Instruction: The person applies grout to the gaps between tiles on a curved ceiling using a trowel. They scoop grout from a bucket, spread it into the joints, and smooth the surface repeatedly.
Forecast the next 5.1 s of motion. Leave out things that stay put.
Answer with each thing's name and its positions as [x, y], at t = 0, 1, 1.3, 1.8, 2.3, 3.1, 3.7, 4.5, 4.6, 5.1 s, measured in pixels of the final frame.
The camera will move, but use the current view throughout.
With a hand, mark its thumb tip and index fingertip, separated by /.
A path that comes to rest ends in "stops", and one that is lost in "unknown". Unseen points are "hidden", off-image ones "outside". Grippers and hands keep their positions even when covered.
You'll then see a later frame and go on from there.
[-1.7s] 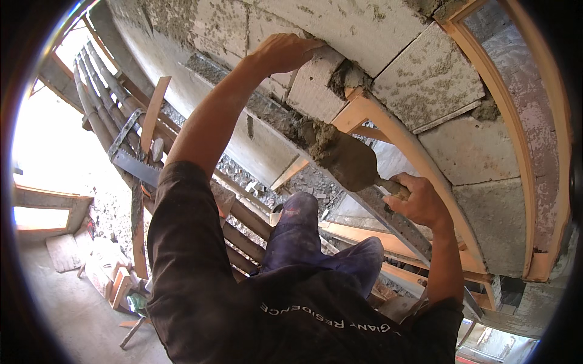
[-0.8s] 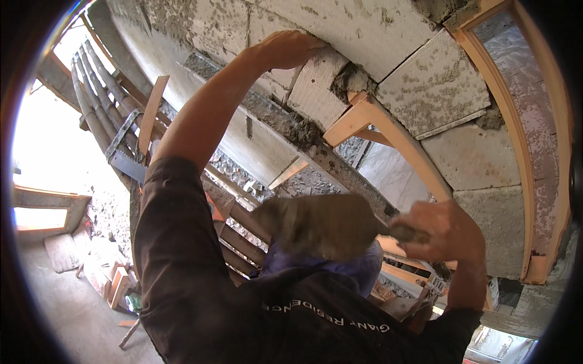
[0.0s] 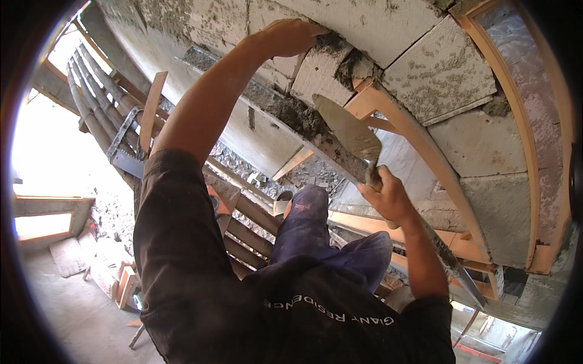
pointed steel trowel with wooden handle: [357, 141] [305, 133] [321, 109] [335, 152] [329, 146] [379, 180] hidden hidden hidden hidden
left hand: [310, 40]/[324, 33] [308, 40]/[319, 33] [314, 39]/[324, 32] [312, 40]/[323, 30] [310, 43]/[321, 30] [325, 49]/[321, 30] [324, 60]/[316, 33] [321, 63]/[313, 37] stops
right hand: [364, 186]/[372, 177] [310, 164]/[320, 158] [320, 139]/[328, 144] [342, 187]/[351, 183] [334, 180]/[342, 173] [379, 215]/[375, 218] [397, 145]/[398, 148] [372, 114]/[378, 115] stops

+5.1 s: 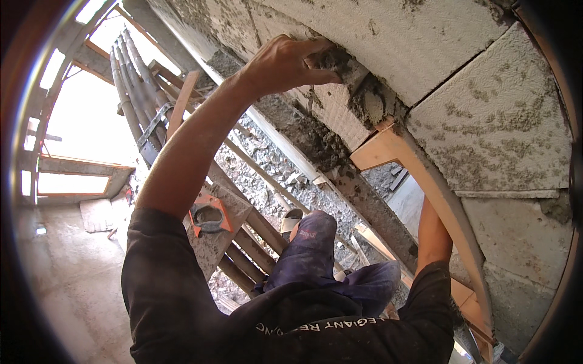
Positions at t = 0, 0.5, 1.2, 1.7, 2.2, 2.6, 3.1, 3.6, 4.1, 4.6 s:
pointed steel trowel with wooden handle: hidden hidden [449, 230] [411, 273] [367, 161] [364, 163] [375, 193] [365, 173] [367, 155] [362, 199]
left hand: [335, 84]/[330, 46] [334, 87]/[329, 43] [359, 73]/[344, 48] [364, 95]/[346, 41] [360, 101]/[346, 42] [356, 99]/[347, 41] [355, 100]/[348, 42] [357, 101]/[352, 43] [354, 95]/[350, 40] [350, 102]/[348, 40]
right hand: [416, 146]/[424, 147] [417, 144]/[426, 144] [442, 268]/[451, 265] [389, 307]/[399, 297] [366, 221]/[359, 214] [358, 227]/[350, 214] [360, 256]/[350, 236] [357, 236]/[344, 227] [362, 219]/[352, 205] [367, 251]/[362, 242]

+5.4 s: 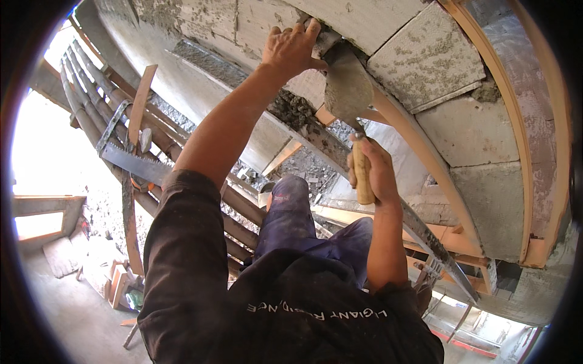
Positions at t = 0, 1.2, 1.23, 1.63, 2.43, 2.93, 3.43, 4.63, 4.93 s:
pointed steel trowel with wooden handle: [349, 98] [441, 258] [444, 276] [411, 314] [391, 310] [397, 311] [389, 305] [422, 305] [438, 247]
left hand: [323, 68]/[312, 25] [302, 46]/[292, 15] [296, 41]/[285, 12] [287, 14]/outside [279, 3]/outside [286, 3]/outside [291, 7]/outside [288, 48]/[293, 29] [312, 60]/[301, 14]
right hand: [368, 141]/[352, 141] [421, 299]/[423, 297] [426, 307]/[427, 305] [405, 330]/[403, 331] [388, 325]/[386, 326] [397, 327]/[392, 333] [386, 319]/[385, 321] [413, 325]/[415, 323] [437, 288]/[444, 276]

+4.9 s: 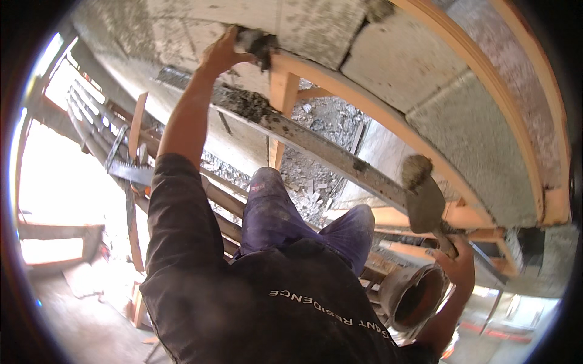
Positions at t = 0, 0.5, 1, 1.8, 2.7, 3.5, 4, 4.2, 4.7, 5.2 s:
pointed steel trowel with wooden handle: [425, 207] [295, 75] [307, 77] [338, 159] [347, 183] [348, 186] [367, 194] [380, 200] [438, 305] [401, 299]
left hand: [251, 57]/[233, 25] [267, 58]/[246, 28] [263, 56]/[241, 30] [263, 37]/[238, 27] [278, 64]/[253, 45] [247, 42]/[228, 34] [242, 66]/[225, 61] [251, 64]/[234, 53] [390, 218]/[401, 204] [381, 285]/[404, 275]
right hand: [435, 256]/[443, 242] [335, 83]/[339, 92] [345, 100]/[353, 107] [350, 198]/[354, 195] [355, 219]/[358, 220] [355, 220]/[357, 220] [373, 229]/[372, 227] [380, 240]/[384, 234] [426, 327]/[429, 325] [405, 315]/[404, 316]

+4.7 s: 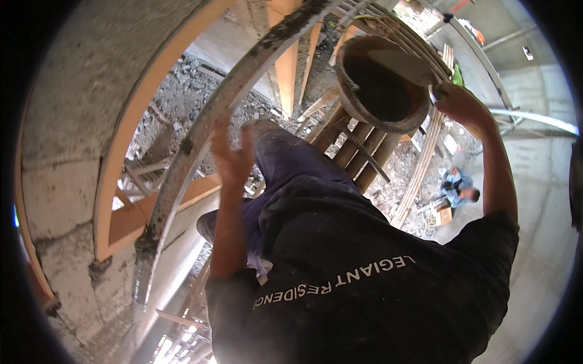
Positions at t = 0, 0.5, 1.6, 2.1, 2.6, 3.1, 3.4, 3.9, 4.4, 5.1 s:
pointed steel trowel with wooden handle: [412, 70] [384, 107] [383, 108] [403, 85] [203, 101] [111, 230] [109, 238] [110, 256] [99, 269] [95, 277]
left hand: [243, 134]/[227, 117] [347, 138]/[346, 103] [344, 135]/[348, 102] [258, 134]/[241, 122] [107, 265]/[112, 274] [90, 256]/[103, 268] [91, 254]/[104, 267] [90, 252]/[96, 265] [111, 288]/[101, 274] [104, 293]/[99, 270]
right hand: [435, 103]/[436, 95] [407, 110]/[409, 110] [406, 119]/[412, 119] [439, 103]/[444, 107] [268, 95]/[259, 71] [118, 229]/[106, 208] [113, 238]/[100, 219] [107, 255]/[94, 238] [89, 264]/[84, 249] [82, 277]/[78, 261]

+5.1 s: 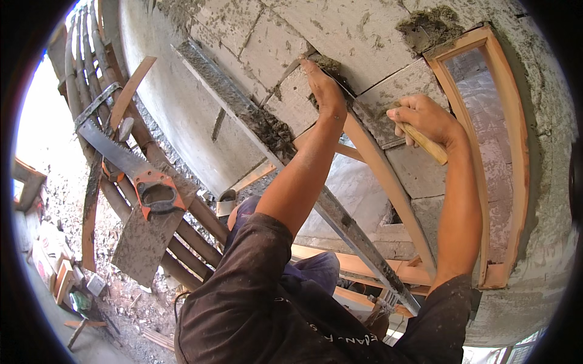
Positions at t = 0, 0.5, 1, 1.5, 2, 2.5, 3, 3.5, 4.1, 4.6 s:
pointed steel trowel with wooden handle: [357, 104] [365, 101] [361, 103] [360, 106] [362, 104] [359, 100] [363, 106] [361, 104] [383, 97] [421, 127]
left hand: [303, 59]/[303, 60] [302, 57]/[305, 63] [299, 60]/[300, 63] [297, 59]/[298, 62] [293, 62]/[294, 61] [293, 60]/[294, 62] [293, 59]/[301, 58] [293, 61]/[293, 59] [309, 54]/[305, 52] [311, 76]/[298, 63]
right hand: [391, 113]/[396, 123] [394, 110]/[398, 120] [385, 110]/[389, 118] [387, 112]/[393, 123] [391, 114]/[393, 125] [387, 112]/[390, 121] [391, 117]/[397, 129] [389, 115]/[394, 125] [414, 112]/[416, 126] [452, 156]/[443, 159]

